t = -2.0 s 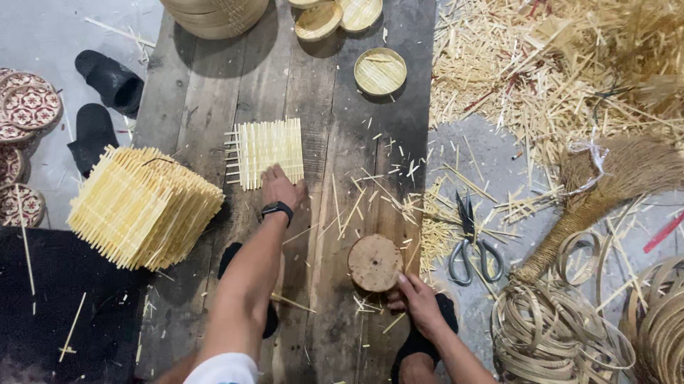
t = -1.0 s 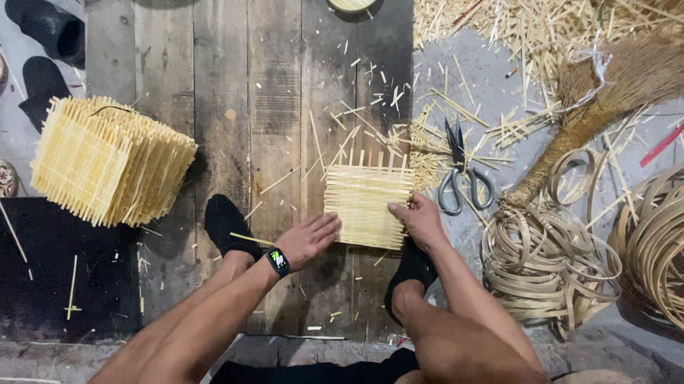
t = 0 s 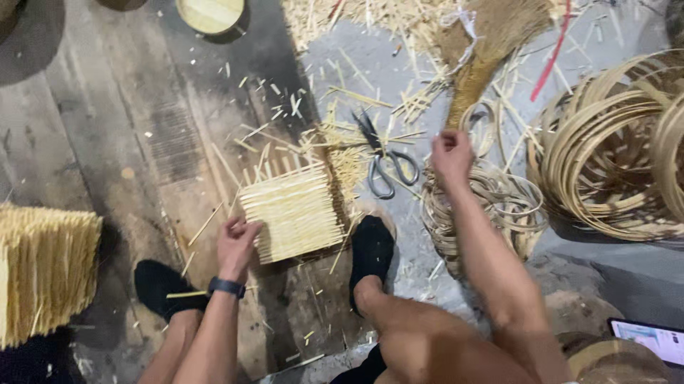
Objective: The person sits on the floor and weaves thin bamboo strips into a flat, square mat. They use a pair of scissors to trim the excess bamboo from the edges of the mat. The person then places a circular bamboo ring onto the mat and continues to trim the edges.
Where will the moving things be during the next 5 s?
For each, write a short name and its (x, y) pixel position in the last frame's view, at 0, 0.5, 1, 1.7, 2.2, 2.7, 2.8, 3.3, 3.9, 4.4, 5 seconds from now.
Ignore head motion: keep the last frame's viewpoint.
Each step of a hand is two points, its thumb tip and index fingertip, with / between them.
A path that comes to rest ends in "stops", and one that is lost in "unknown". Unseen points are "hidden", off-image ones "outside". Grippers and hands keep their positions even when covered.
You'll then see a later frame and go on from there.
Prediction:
thin bamboo ring: (478, 130) (488, 133) (370, 210) (350, 306) (272, 214) (295, 240) (294, 239) (289, 205) (296, 202) (296, 200) (300, 204)
left hand: (257, 225)/(238, 218) (196, 222)/(171, 217) (319, 196)/(336, 185) (272, 185)/(293, 239) (200, 187)/(227, 192) (259, 190)/(247, 209) (257, 193)/(246, 210) (248, 200)/(250, 199) (268, 208)/(262, 207) (269, 205)/(264, 205) (271, 211)/(264, 209)
right hand: (436, 140)/(442, 135) (458, 144)/(456, 141) (403, 211)/(405, 181) (316, 256)/(313, 250) (339, 162)/(317, 174) (301, 194)/(332, 219) (303, 191)/(325, 219) (323, 187)/(324, 185) (322, 187)/(325, 181) (323, 188)/(326, 181) (326, 196)/(329, 190)

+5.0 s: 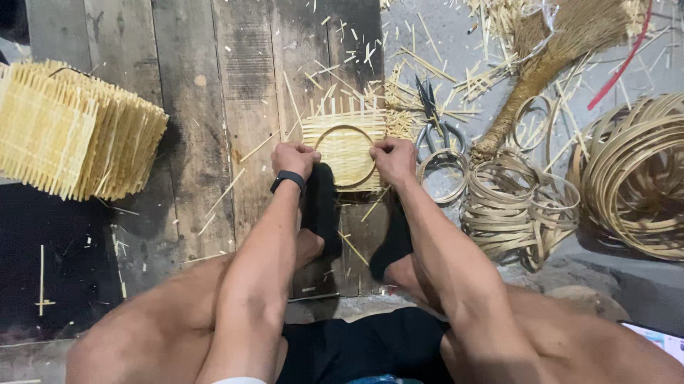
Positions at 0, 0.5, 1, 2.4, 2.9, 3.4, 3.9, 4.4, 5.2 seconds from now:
woven bamboo mat: (345, 150) (345, 150) (360, 133) (340, 133) (325, 151) (339, 142) (352, 142) (366, 139) (362, 134)
round wooden mold block: hidden hidden hidden hidden (327, 151) (339, 141) (351, 142) (363, 139) (362, 132)
thin bamboo ring: (345, 156) (346, 160) (353, 152) (337, 135) (327, 154) (338, 143) (350, 142) (363, 139) (362, 134)
thin bamboo ring: (442, 176) (442, 176) (442, 176) (442, 176) (442, 167) (550, 122) stops
large metal scissors: (435, 122) (435, 122) (435, 122) (435, 122) (435, 122) (435, 122) (427, 139) (410, 153) (409, 140)
left hand: (316, 157)/(309, 154) (321, 151)/(314, 146) (346, 114)/(347, 114) (335, 119)/(332, 103) (322, 182)/(324, 170) (343, 156)/(338, 122) (354, 167)/(346, 125) (370, 159)/(355, 123) (374, 152)/(377, 119)
right hand: (373, 152)/(377, 147) (370, 149)/(375, 156) (344, 176)/(347, 187) (525, 118)/(531, 114) (431, 194)/(431, 190) (466, 142)/(474, 128) (424, 169)/(430, 158) (403, 171)/(425, 160) (412, 162)/(430, 146)

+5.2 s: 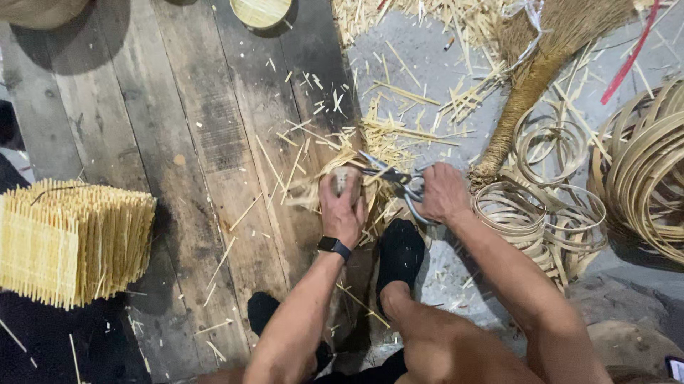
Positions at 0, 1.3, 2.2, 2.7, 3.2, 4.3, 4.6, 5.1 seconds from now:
woven bamboo mat: (344, 186) (349, 194) (350, 198) (352, 202) (351, 199) (357, 208) (348, 204) (343, 207)
round wooden mold block: (344, 183) (350, 193) (351, 197) (352, 201) (352, 199) (356, 210) (348, 199) (343, 206)
thin bamboo ring: (344, 186) (349, 194) (350, 198) (352, 202) (351, 199) (357, 206) (348, 202) (343, 206)
large metal scissors: (400, 179) (395, 183) (405, 188) (391, 181) (441, 157) (435, 161) stops
left hand: (361, 199)/(356, 170) (364, 209)/(364, 186) (354, 210)/(347, 180) (347, 218)/(360, 189) (354, 215)/(335, 175) (338, 183)/(339, 181) (319, 189)/(327, 191) (322, 214)/(329, 213)
right hand: (410, 196)/(429, 176) (403, 193)/(424, 175) (405, 190)/(425, 172) (404, 196)/(424, 175) (429, 186)/(466, 166) (374, 190)/(376, 191) (376, 200)/(375, 202) (370, 206)/(371, 209)

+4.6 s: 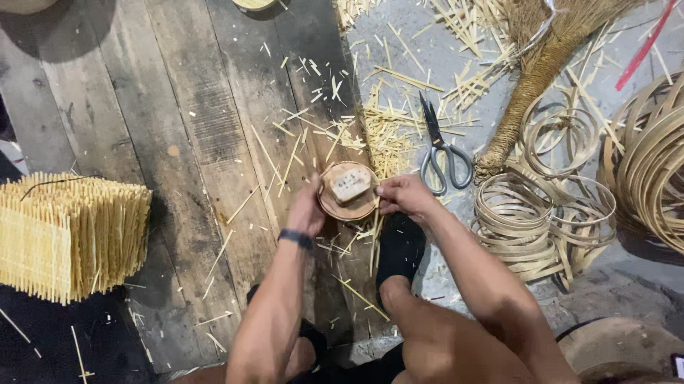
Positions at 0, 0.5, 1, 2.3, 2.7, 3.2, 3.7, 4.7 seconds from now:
woven bamboo mat: (348, 193) (342, 197) (336, 188) (329, 200) (271, 94) outside stops
round wooden mold block: (348, 189) (344, 195) (352, 195) (364, 218) (372, 236) (354, 218) (323, 200) (327, 196)
thin bamboo ring: (348, 192) (342, 196) (336, 188) (329, 200) (271, 94) outside stops
woven bamboo mat: hidden hidden hidden hidden hidden hidden outside (216, 174)
left hand: (319, 178)/(327, 180) (322, 203)/(329, 202) (328, 197)/(323, 181) (316, 179)/(324, 175) (232, 100)/(242, 98) (337, 199)/(342, 199) (123, 208)/(22, 198) (235, 190)/(220, 184)
right hand: (377, 189)/(376, 191) (370, 195)/(372, 199) (342, 209)/(360, 194) (369, 210)/(361, 209) (377, 232)/(367, 231) (375, 206)/(357, 205) (351, 204)/(347, 208) (358, 205)/(354, 214)

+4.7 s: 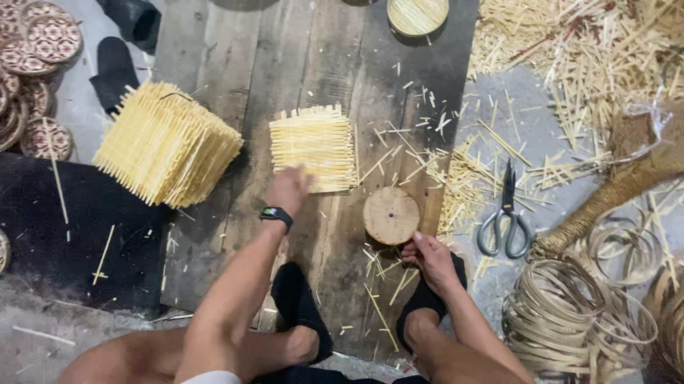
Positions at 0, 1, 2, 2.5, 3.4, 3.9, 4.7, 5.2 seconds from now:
woven bamboo mat: (313, 156) (401, 208) (405, 208) (414, 208) (426, 203) stops
woven bamboo mat: (310, 143) (335, 146) stops
thin bamboo ring: hidden hidden hidden (661, 250) (515, 250) (457, 305) (424, 197) (440, 233)
left hand: (312, 177)/(300, 167) (366, 204)/(358, 193) (377, 211)/(369, 209) (379, 207)/(361, 195) (472, 202)/(474, 206) (451, 184)/(461, 231) (371, 148)/(379, 176) (422, 174)/(407, 193)
right hand: (419, 234)/(408, 242) (427, 222)/(431, 219) (431, 221)/(434, 216) (638, 247)/(649, 245) (593, 282)/(590, 248) (448, 257)/(454, 240) (509, 193)/(470, 198) (481, 198)/(485, 233)

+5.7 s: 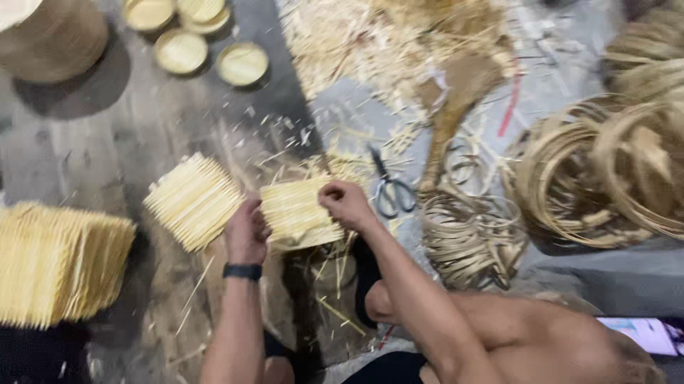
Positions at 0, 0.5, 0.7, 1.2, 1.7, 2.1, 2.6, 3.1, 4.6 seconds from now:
thin bamboo ring: (299, 211) (302, 222) (302, 222) (304, 220) (304, 223) (305, 226) (305, 226) (310, 227) (301, 226)
left hand: (253, 200)/(255, 207) (276, 229)/(269, 222) (275, 226)/(268, 224) (281, 228)/(277, 229) (279, 231)/(272, 226) (280, 232)/(271, 225) (280, 233)/(273, 231) (303, 203)/(301, 197) (298, 204)/(295, 200)
right hand: (319, 198)/(320, 197) (322, 210)/(325, 207) (325, 212)/(330, 207) (326, 208)/(332, 207) (326, 212)/(331, 207) (327, 213)/(330, 208) (326, 213)/(330, 209) (309, 250)/(310, 265) (327, 182)/(336, 190)

